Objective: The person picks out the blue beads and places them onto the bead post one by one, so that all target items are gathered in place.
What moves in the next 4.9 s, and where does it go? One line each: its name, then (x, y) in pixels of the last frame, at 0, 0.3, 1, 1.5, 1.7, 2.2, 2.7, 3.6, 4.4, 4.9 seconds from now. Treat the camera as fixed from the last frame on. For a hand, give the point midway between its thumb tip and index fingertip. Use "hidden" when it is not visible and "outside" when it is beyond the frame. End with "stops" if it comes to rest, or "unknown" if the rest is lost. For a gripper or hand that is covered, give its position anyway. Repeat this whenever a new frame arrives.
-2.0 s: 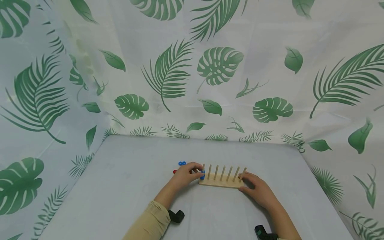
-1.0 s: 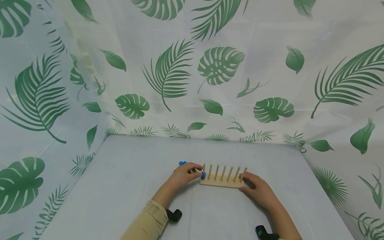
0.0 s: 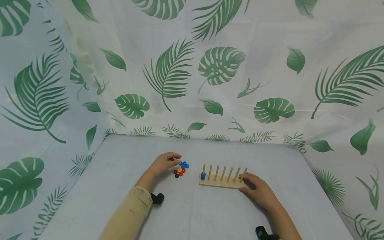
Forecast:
blue bead: (181, 164) (181, 164) (181, 163) (181, 163) (181, 163) (179, 161) (179, 159) (195, 158) (204, 164) (204, 166)
left hand: (187, 159) (186, 161) (188, 163) (188, 163) (187, 163) (187, 162) (187, 160) (202, 158) (212, 164) (212, 166)

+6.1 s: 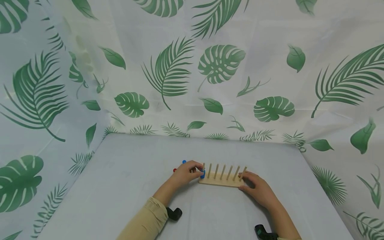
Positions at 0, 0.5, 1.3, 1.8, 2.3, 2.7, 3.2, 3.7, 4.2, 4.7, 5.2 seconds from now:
blue bead: (183, 165) (183, 165) (183, 165) (183, 165) (182, 163) (181, 161) (181, 161) (180, 160) (180, 159) (186, 156) (197, 157)
left hand: (210, 171) (208, 169) (188, 156) (189, 162) (189, 161) (188, 161) (188, 161) (188, 161) (188, 160) (193, 158) (204, 158)

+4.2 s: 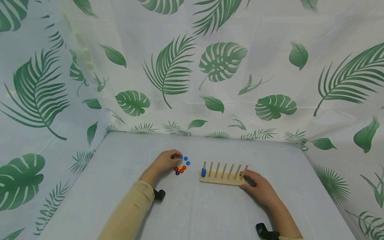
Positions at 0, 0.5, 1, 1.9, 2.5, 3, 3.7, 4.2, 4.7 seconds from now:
blue bead: (181, 157) (187, 155) (198, 155) (205, 161) (204, 164) (204, 167) stops
left hand: (189, 158) (194, 156) (205, 156) (212, 161) (212, 164) (211, 167) (211, 168) (200, 156) (189, 154)

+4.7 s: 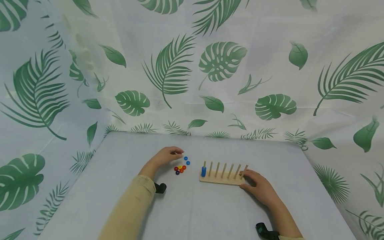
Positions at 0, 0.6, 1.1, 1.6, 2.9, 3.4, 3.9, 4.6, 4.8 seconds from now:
blue bead: (185, 158) (185, 158) (185, 158) (184, 157) (196, 152) (201, 157) (205, 160) (205, 163) (205, 165)
left hand: (189, 154) (192, 157) (192, 159) (192, 159) (203, 154) (209, 158) (211, 160) (211, 164) (212, 165)

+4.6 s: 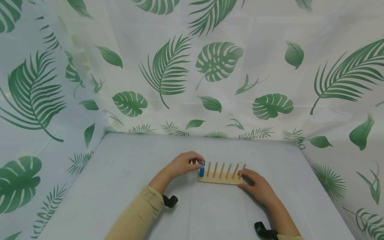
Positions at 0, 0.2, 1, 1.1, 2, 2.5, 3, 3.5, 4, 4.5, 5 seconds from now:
blue bead: (186, 163) (186, 163) (186, 163) (186, 163) (186, 163) (186, 162) (186, 162) (188, 159) (197, 156) (202, 158) hidden
left hand: (210, 164) (210, 165) (206, 162) (203, 160) (193, 161) (194, 162) (194, 162) (195, 160) (204, 158) (209, 160) unknown

